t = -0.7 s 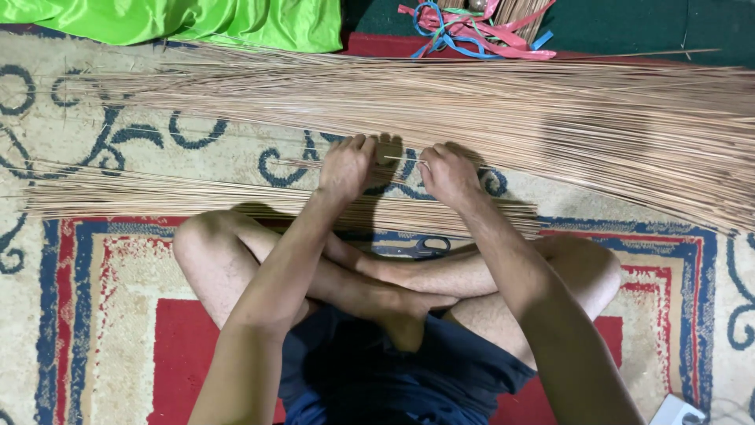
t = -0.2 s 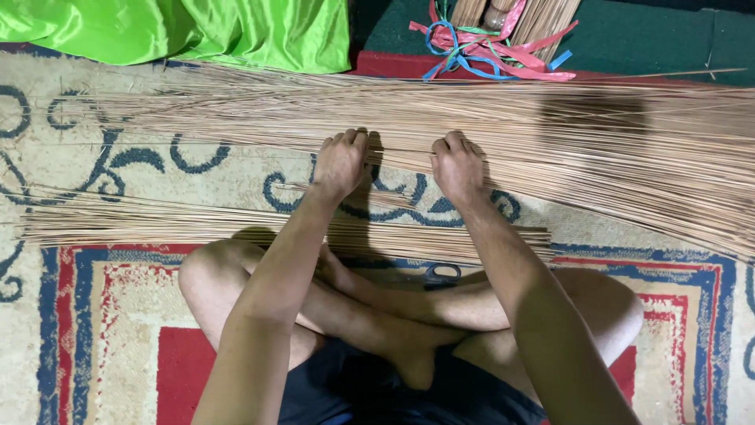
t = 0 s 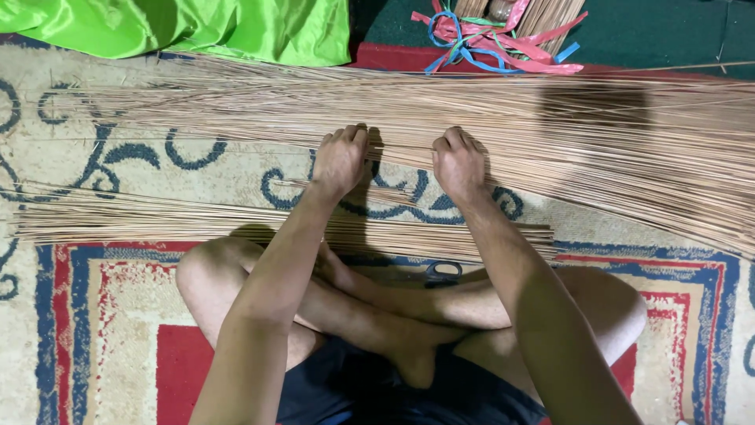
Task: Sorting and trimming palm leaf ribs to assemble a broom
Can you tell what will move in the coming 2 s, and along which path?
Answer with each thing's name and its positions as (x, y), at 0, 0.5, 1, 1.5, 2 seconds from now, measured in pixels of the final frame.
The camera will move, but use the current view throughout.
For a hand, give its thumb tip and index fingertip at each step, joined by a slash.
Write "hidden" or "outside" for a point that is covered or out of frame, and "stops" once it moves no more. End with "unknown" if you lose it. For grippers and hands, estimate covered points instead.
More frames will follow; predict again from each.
thin palm leaf rib: (395, 146) (399, 151) (382, 186) (388, 208) (385, 206)
left hand: (359, 153)/(360, 146) (376, 162)/(377, 157) (335, 183)/(329, 184) (361, 212)/(363, 210) (343, 218)/(346, 215)
right hand: (435, 149)/(438, 151) (438, 162)/(442, 161) (479, 201)/(482, 200) (445, 215)/(448, 212) (468, 212)/(468, 203)

